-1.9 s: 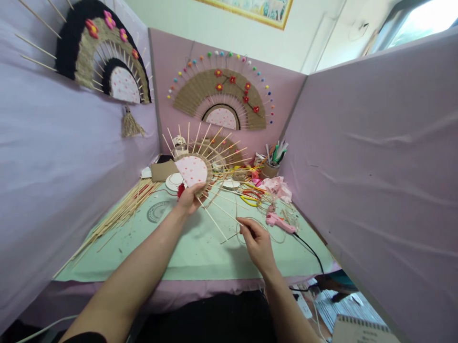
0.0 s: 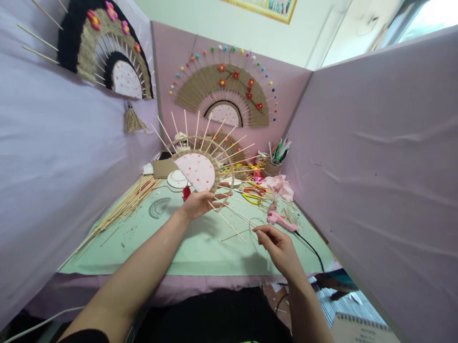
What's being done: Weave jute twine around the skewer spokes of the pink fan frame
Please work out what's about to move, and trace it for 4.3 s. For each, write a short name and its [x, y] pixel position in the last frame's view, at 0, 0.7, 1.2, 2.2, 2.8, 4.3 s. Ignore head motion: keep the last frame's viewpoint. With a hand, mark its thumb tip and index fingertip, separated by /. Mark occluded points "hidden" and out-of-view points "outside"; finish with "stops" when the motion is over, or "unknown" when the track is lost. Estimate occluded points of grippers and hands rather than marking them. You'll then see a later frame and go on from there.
pink fan frame with skewer spokes: [204, 171] [205, 175] [217, 181] [204, 175] [216, 180] [215, 179]
jute twine strand: [252, 227] [218, 233] [228, 227] [254, 227] [260, 220] [275, 221]
left hand: [216, 196]/[225, 184] [221, 193]/[230, 186] [227, 206]/[236, 196] [217, 201]/[228, 190] [219, 210]/[234, 200] [215, 210]/[232, 194]
right hand: [257, 231]/[253, 233] [218, 239]/[211, 241] [227, 231]/[222, 236] [258, 229]/[258, 233] [261, 216]/[259, 219] [282, 219]/[281, 220]

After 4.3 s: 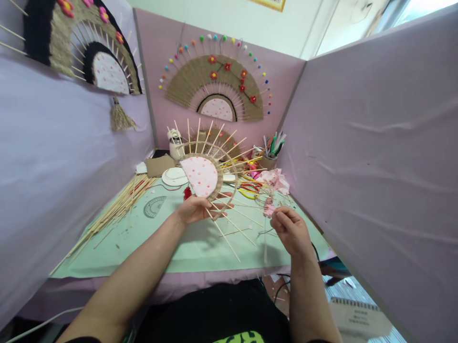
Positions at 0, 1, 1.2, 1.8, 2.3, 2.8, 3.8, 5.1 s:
pink fan frame with skewer spokes: [209, 175] [223, 184] [220, 182] [212, 177] [221, 187] [214, 179] [200, 177] hidden
jute twine strand: [270, 215] [261, 205] [266, 205] [276, 211] [263, 206] [255, 195] [253, 207] [257, 206]
left hand: [210, 207]/[226, 190] [211, 218]/[233, 203] [208, 217]/[230, 198] [202, 208]/[222, 191] [200, 216]/[224, 207] [191, 210]/[209, 202] [188, 189]/[192, 188] unknown
right hand: [277, 212]/[277, 213] [261, 203]/[261, 204] [266, 205]/[268, 207] [282, 205]/[280, 207] [263, 203]/[263, 207] [255, 193]/[256, 197] [254, 206]/[256, 210] [254, 203]/[259, 210]

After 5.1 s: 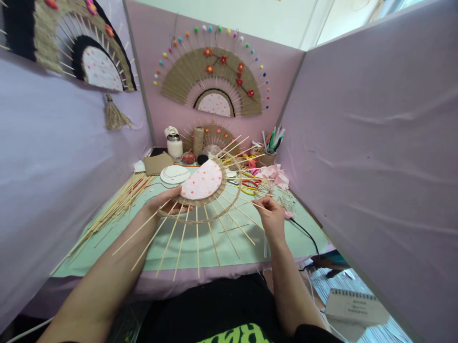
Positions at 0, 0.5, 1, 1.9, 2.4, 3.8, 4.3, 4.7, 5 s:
pink fan frame with skewer spokes: hidden hidden [206, 184] [212, 192] [211, 193] [210, 196] [208, 195] [208, 201] [199, 177]
jute twine strand: [255, 202] [261, 199] [267, 196] [257, 186] [272, 187] [250, 178] [248, 166] [242, 168] [238, 181]
right hand: [253, 199]/[258, 206] [263, 200]/[262, 202] [269, 195]/[267, 197] [258, 178]/[258, 182] [276, 184]/[277, 185] [244, 175]/[244, 180] [245, 170]/[247, 163] [242, 176]/[243, 165] [240, 172]/[246, 174]

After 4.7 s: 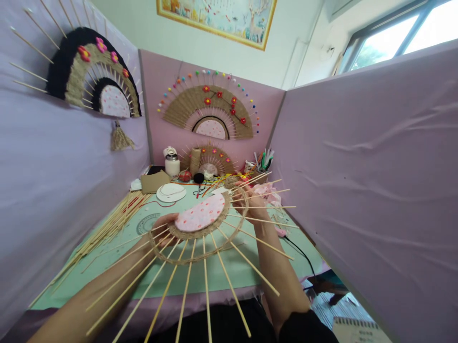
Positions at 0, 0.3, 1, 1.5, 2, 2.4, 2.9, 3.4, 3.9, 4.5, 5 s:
pink fan frame with skewer spokes: [205, 220] [197, 196] [202, 185] [192, 183] [172, 177] [184, 177] [184, 179] [187, 182] [193, 185] [203, 189] [227, 185]
jute twine strand: [237, 188] [234, 199] [229, 203] [224, 205] [239, 203] [263, 203] [257, 209] [239, 213] [215, 220] [218, 217] [232, 212]
left hand: [175, 212]/[185, 204] [171, 196]/[188, 193] [204, 193]/[205, 197] [204, 194]/[194, 191] [185, 187]/[174, 184] [191, 190]/[184, 185] [191, 190]/[185, 186] [189, 191]/[187, 185] [196, 194]/[193, 189] [208, 199]/[202, 198] [219, 206]/[220, 211]
right hand: [237, 195]/[238, 185] [236, 192]/[241, 193] [231, 193]/[230, 202] [227, 197]/[222, 206] [241, 202]/[239, 203] [265, 202]/[262, 204] [260, 206]/[253, 210] [255, 212]/[236, 213] [209, 228]/[210, 220] [213, 209]/[213, 210] [231, 204]/[230, 207]

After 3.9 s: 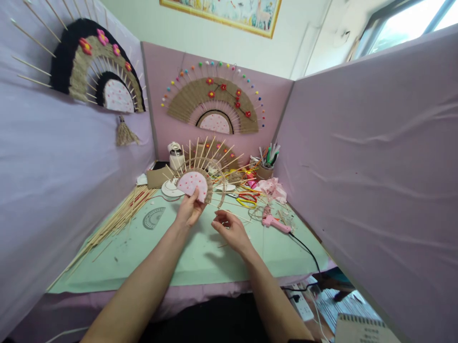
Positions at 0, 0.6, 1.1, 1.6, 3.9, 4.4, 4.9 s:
pink fan frame with skewer spokes: [196, 180] [206, 184] [230, 180] [194, 185] [212, 190] [210, 190] [204, 186]
jute twine strand: [218, 214] [221, 212] [235, 207] [224, 211] [234, 219] [232, 219] [228, 227]
left hand: [199, 189]/[196, 183] [211, 194]/[205, 192] [222, 200]/[223, 206] [205, 196]/[215, 191] [213, 209]/[228, 200] [211, 206]/[226, 200] [211, 200]/[224, 198]
right hand: [212, 223]/[213, 215] [216, 204]/[216, 205] [235, 199]/[233, 202] [219, 217]/[220, 208] [237, 211]/[236, 213] [237, 209]/[231, 215] [231, 232]/[226, 227]

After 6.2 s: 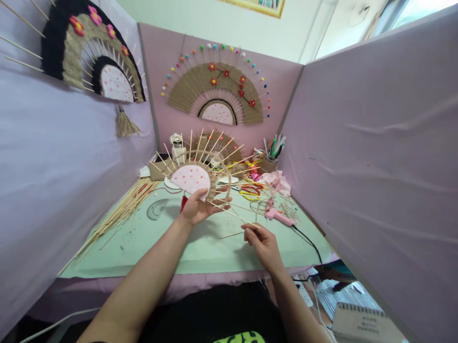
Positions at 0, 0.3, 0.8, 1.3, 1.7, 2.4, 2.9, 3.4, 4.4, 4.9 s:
pink fan frame with skewer spokes: [197, 176] [197, 176] [195, 175] [201, 179] [204, 180] [209, 184] [201, 179] [209, 181] [205, 185] [203, 186]
jute twine strand: [243, 226] [260, 225] [262, 224] [218, 231] [240, 222] [252, 217] [261, 226] [265, 216] [256, 165] [272, 140]
left hand: [209, 189]/[223, 185] [210, 189]/[225, 189] [211, 189]/[223, 187] [212, 188]/[227, 190] [213, 191]/[228, 195] [216, 200]/[232, 198] [210, 194]/[226, 193] [214, 199]/[229, 194] [199, 205]/[217, 201] [194, 211]/[212, 202]
right hand: [246, 229]/[241, 229] [264, 228]/[261, 229] [263, 232]/[260, 232] [218, 240]/[213, 241] [240, 221]/[239, 229] [252, 215]/[252, 222] [262, 228]/[263, 232] [265, 215]/[264, 218] [255, 158]/[261, 160] [273, 97]/[269, 117]

